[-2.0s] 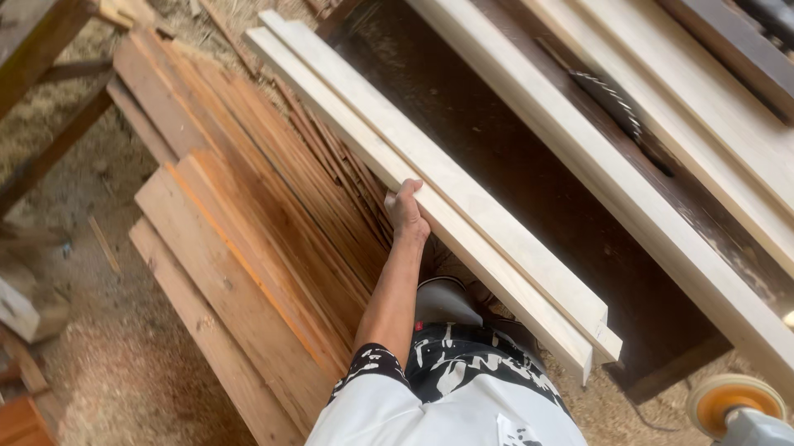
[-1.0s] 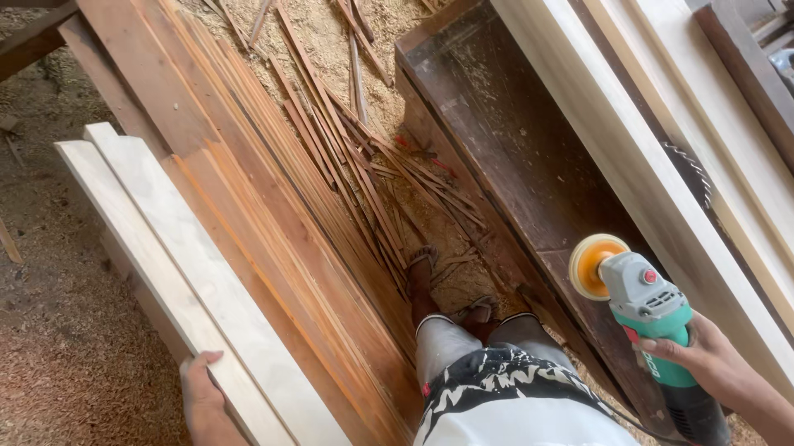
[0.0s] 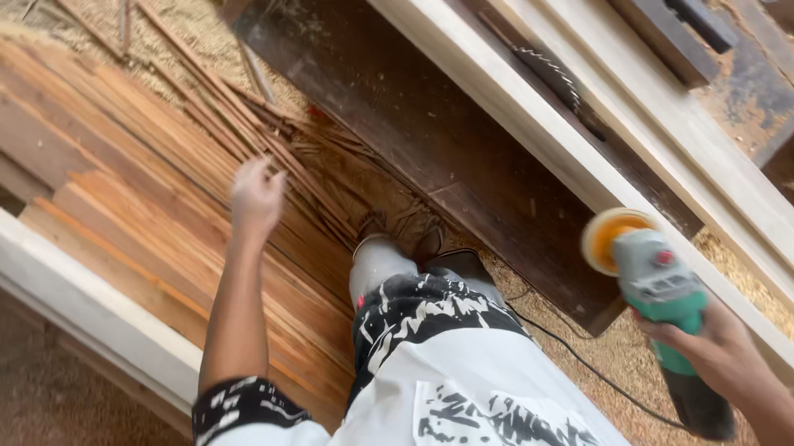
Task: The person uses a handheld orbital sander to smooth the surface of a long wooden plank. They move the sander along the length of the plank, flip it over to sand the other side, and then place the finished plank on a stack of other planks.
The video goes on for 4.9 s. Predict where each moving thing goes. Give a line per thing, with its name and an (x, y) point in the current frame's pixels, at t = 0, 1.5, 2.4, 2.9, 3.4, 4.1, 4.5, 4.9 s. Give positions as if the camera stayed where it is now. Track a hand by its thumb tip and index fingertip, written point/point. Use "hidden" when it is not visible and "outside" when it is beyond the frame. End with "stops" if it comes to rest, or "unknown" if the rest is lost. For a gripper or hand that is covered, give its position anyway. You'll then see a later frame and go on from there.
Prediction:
teal handheld sander with orange disc: (667, 316) outside outside outside outside outside outside outside
long pale grooved wooden plank: (558, 151) (558, 151) outside outside outside outside outside outside
left hand: (277, 182)/(262, 167) (406, 20)/(387, 15) outside outside outside outside outside outside
right hand: (644, 330)/(654, 300) outside outside outside outside outside outside outside

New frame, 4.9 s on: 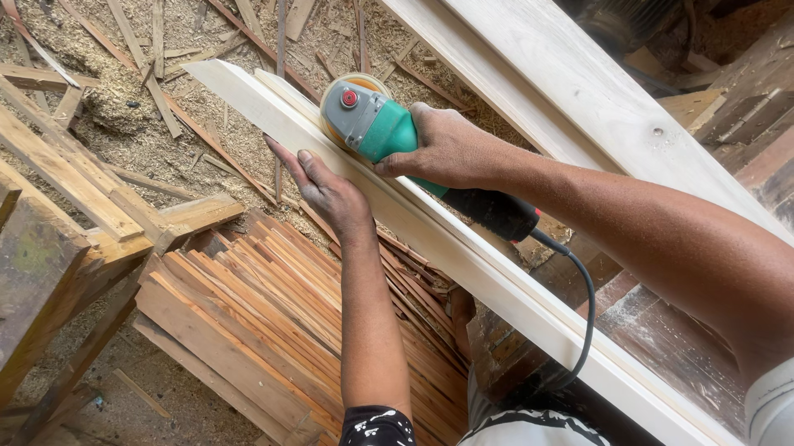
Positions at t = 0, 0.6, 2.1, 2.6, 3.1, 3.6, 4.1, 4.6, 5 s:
teal handheld sander with orange disc: (412, 151) (479, 207) (587, 327) (641, 390) (689, 422) (724, 443) outside outside outside
long pale grooved wooden plank: (595, 362) (647, 408) outside outside outside outside outside outside outside
left hand: (301, 157)/(265, 141) (295, 158)/(256, 136) (411, 264)/(371, 241) (471, 312)/(431, 275) (530, 346)/(479, 307) (603, 357)/(538, 320) (599, 351)/(531, 318) (599, 353)/(532, 320) (615, 375)/(542, 336)
right hand: (382, 172)/(415, 140) (450, 236)/(473, 196) (565, 361)/(576, 309) (623, 421)/(629, 364) outside/(673, 396) outside/(705, 419) outside outside outside

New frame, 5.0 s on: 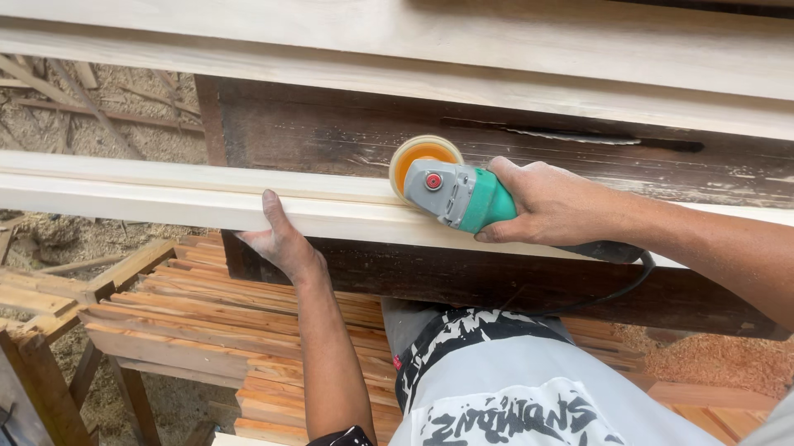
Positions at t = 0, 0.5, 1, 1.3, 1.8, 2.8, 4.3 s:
teal handheld sander with orange disc: (499, 204) outside outside outside outside (474, 212) (548, 245)
long pale grooved wooden plank: (459, 217) (473, 198) (505, 193) (507, 210) (496, 240) (416, 219) (405, 222)
left hand: (275, 193)/(234, 204) (439, 178)/(408, 181) (511, 180)/(501, 194) (509, 205)/(494, 217) (509, 231)/(498, 246) (272, 170)/(250, 175) (338, 207)/(314, 213)
right hand: (480, 238)/(489, 194) (757, 270)/(763, 233) outside/(789, 263) outside/(787, 268) (752, 272)/(747, 255) (461, 239)/(471, 198) (535, 275)/(541, 234)

